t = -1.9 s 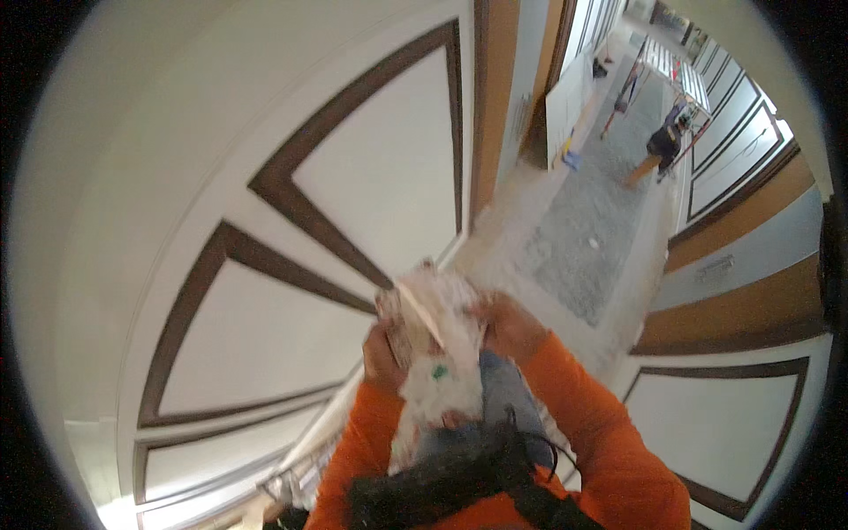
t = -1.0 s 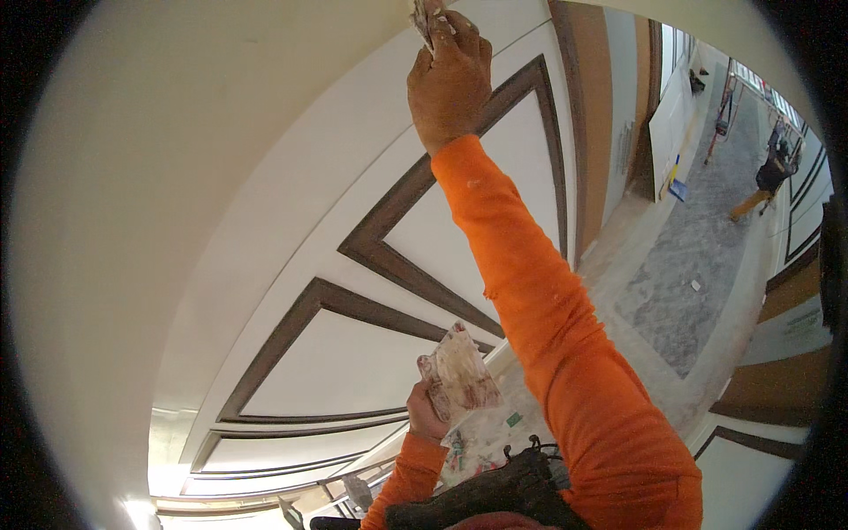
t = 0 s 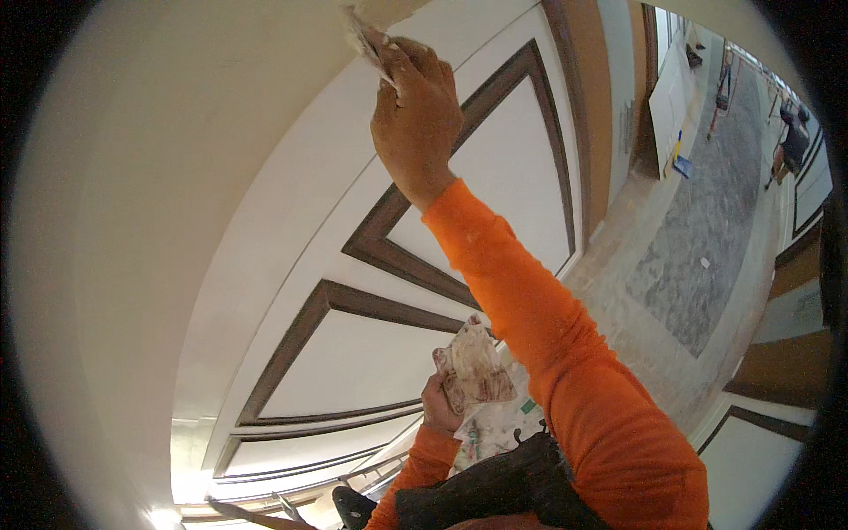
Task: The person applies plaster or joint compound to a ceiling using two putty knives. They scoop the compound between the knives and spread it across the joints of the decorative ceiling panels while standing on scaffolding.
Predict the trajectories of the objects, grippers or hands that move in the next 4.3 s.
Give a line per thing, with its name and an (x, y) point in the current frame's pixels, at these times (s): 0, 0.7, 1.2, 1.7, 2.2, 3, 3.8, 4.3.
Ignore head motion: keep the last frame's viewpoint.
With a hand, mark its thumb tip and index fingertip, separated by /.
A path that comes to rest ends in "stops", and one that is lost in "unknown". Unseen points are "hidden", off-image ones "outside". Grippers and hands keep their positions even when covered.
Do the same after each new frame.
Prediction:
plaster-covered putty knife: (372, 46) (362, 68) (389, 33) (409, 67) (353, 74) (403, 32) (322, 92) (433, 225)
plaster-covered putty knife: (473, 366) (453, 382) (455, 384) (453, 386) (447, 396) (451, 386) (451, 391) (434, 339)
left hand: (444, 371)/(462, 357) (427, 386)/(442, 373) (429, 388)/(442, 372) (426, 386)/(441, 374) (423, 394)/(436, 381) (425, 390)/(439, 377) (426, 390)/(441, 374) (403, 340)/(421, 327)
right hand: (390, 81)/(382, 52) (353, 95)/(361, 74) (377, 47)/(385, 33) (391, 88)/(389, 77) (354, 104)/(355, 84) (384, 59)/(377, 45) (317, 134)/(309, 122) (462, 235)/(454, 233)

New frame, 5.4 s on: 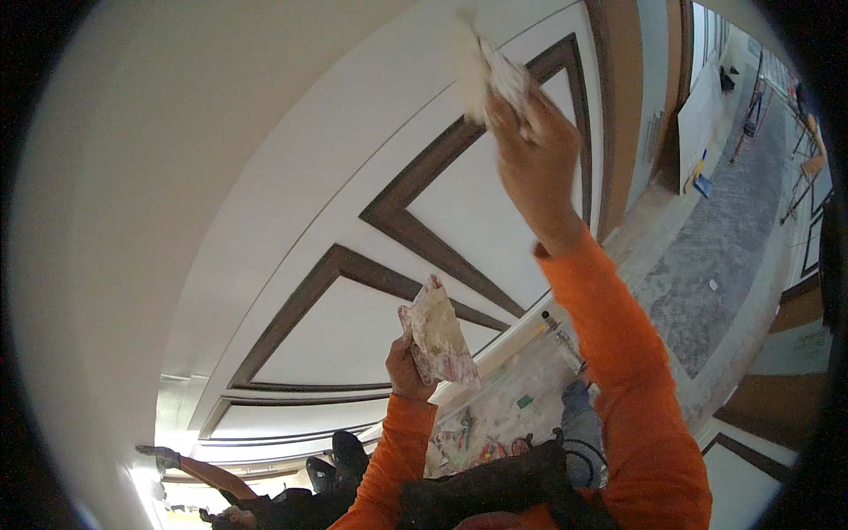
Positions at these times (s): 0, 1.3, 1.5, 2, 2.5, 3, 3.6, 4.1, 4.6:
plaster-covered putty knife: (492, 74) (430, 27) (405, 66) (397, 79) (355, 117) (363, 116) (272, 166) (325, 132) (328, 108)
plaster-covered putty knife: (437, 337) (428, 354) (427, 356) (416, 370) (395, 402) (395, 417) (400, 413) (397, 414) (393, 416)
left hand: (404, 337)/(426, 315) (399, 358)/(416, 341) (398, 360)/(415, 340) (386, 373)/(404, 353) (371, 411)/(389, 390) (371, 422)/(386, 408) (375, 417)/(388, 400) (371, 420)/(388, 406) (370, 422)/(386, 408)
right hand: (485, 100)/(494, 73) (442, 55)/(427, 25) (430, 103)/(415, 70) (412, 119)/(395, 91) (373, 152)/(356, 127) (382, 104)/(376, 101) (290, 201)/(276, 168) (315, 156)/(318, 133) (316, 105)/(315, 61)

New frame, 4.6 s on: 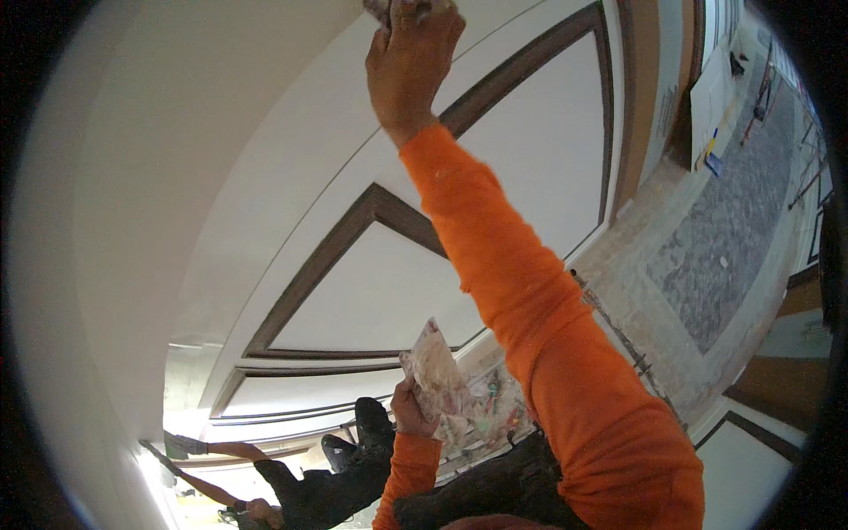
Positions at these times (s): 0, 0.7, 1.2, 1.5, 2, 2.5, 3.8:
plaster-covered putty knife: (398, 9) (352, 48) (465, 4) (313, 66) (348, 129) (331, 94) (259, 163)
plaster-covered putty knife: (433, 371) (435, 373) (420, 390) (415, 401) (410, 411) (411, 409) (406, 422)
left hand: (408, 378)/(425, 363) (409, 381)/(428, 361) (395, 401)/(412, 380) (390, 410)/(403, 387) (383, 418)/(396, 399) (388, 420)/(401, 398) (385, 436)/(395, 415)
right hand: (384, 7)/outside (367, 87)/(352, 57) (457, 7)/outside (322, 76)/(300, 28) (361, 162)/(349, 117) (335, 131)/(316, 92) (277, 185)/(242, 180)

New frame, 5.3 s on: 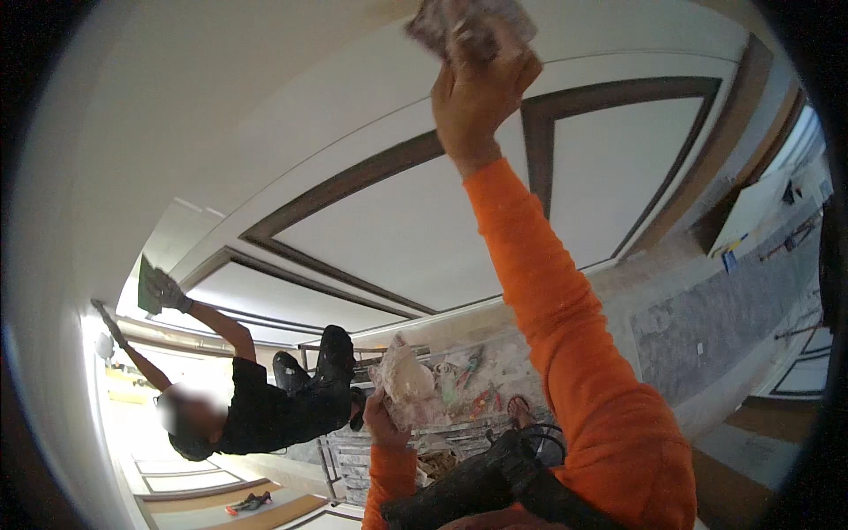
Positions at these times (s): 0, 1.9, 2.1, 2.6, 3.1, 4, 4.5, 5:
plaster-covered putty knife: (466, 23) (319, 181) (324, 140) (335, 74) (443, 68) (455, 86) (441, 59) (505, 40)
plaster-covered putty knife: (404, 380) (382, 397) (383, 398) (397, 388) (404, 375) (410, 367) (415, 366) (417, 362)
left hand: (379, 392)/(394, 369) (360, 412)/(371, 392) (360, 413)/(372, 393) (369, 401)/(381, 384) (381, 387)/(397, 366) (385, 379)/(401, 362) (388, 376)/(404, 358) (389, 368)/(405, 350)
right hand: (460, 56)/(441, 23) (350, 165)/(341, 168) (368, 123)/(352, 125) (363, 48)/(347, 57) (448, 79)/(446, 72) (441, 107)/(441, 88) (445, 78)/(445, 73) (524, 51)/(520, 46)

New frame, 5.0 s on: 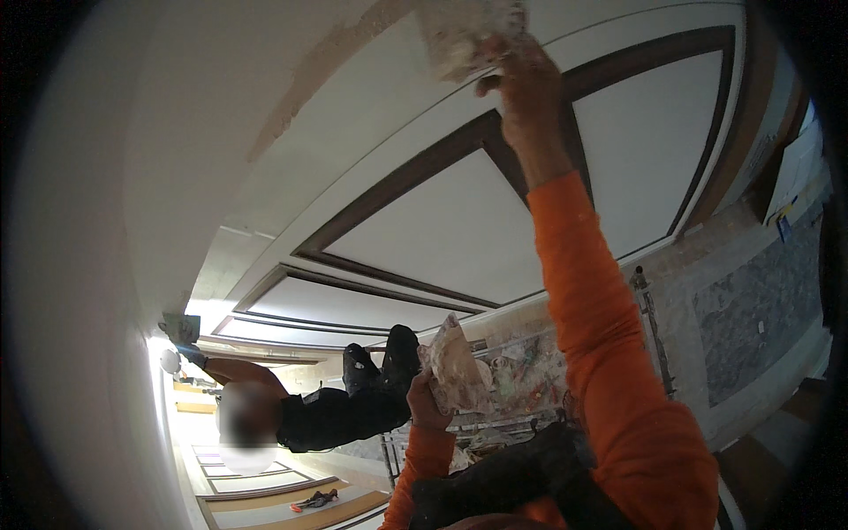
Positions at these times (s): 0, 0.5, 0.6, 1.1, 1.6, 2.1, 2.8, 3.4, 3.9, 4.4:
plaster-covered putty knife: (469, 34) (441, 23) (497, 17) (596, 50) (500, 316) (492, 360) (484, 253) (366, 68) (395, 45) (429, 14)
plaster-covered putty knife: (453, 366) (456, 353) (458, 351) (469, 350) (466, 328) (476, 335) (465, 334) (414, 389) (419, 387) (428, 374)
left hand: (425, 372)/(442, 354) (428, 357)/(447, 341) (428, 356)/(447, 340) (440, 349)/(454, 329) (434, 333)/(451, 314) (447, 341)/(464, 326) (428, 335)/(455, 316) (378, 387)/(397, 371) (381, 380)/(405, 362) (391, 367)/(411, 349)
right hand: (490, 42)/(490, 36) (467, 40)/(471, 35) (509, 24)/(510, 22) (612, 67)/(611, 57) (527, 314)/(520, 300) (513, 351)/(497, 349) (506, 260)/(498, 237) (350, 101)/(378, 62) (382, 94)/(383, 70) (405, 57)/(422, 26)

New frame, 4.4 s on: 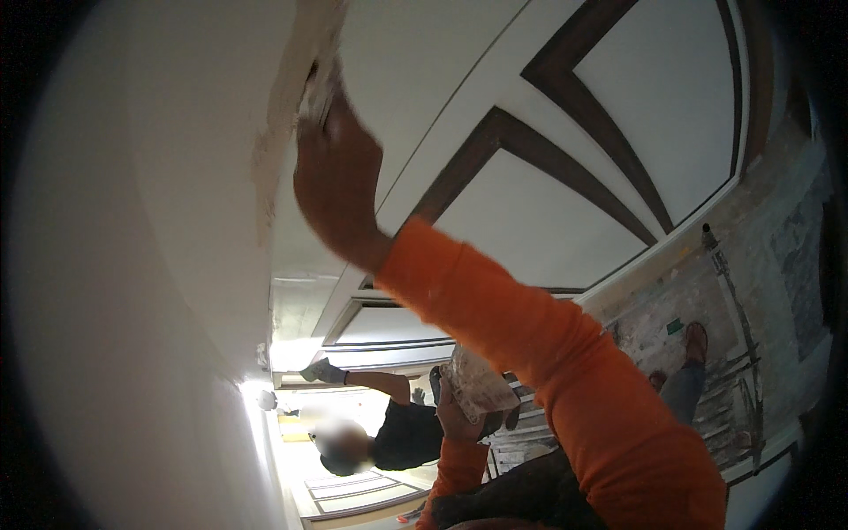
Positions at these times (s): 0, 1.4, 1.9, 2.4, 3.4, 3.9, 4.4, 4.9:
plaster-covered putty knife: (321, 82) outside outside outside hidden outside hidden hidden
plaster-covered putty knife: (478, 384) (489, 359) (493, 348) (498, 335) (506, 311) (504, 305) (505, 304) (513, 303)
left hand: (441, 382)/(460, 362) (452, 355)/(477, 340) (460, 339)/(482, 326) (463, 326)/(489, 313) (471, 303)/(496, 290) (470, 294)/(497, 283) (470, 291)/(497, 279) (476, 287)/(504, 275)
right hand: (318, 130)/(324, 93) (409, 8)/outside (420, 5)/(419, 5) outside outside outside unknown

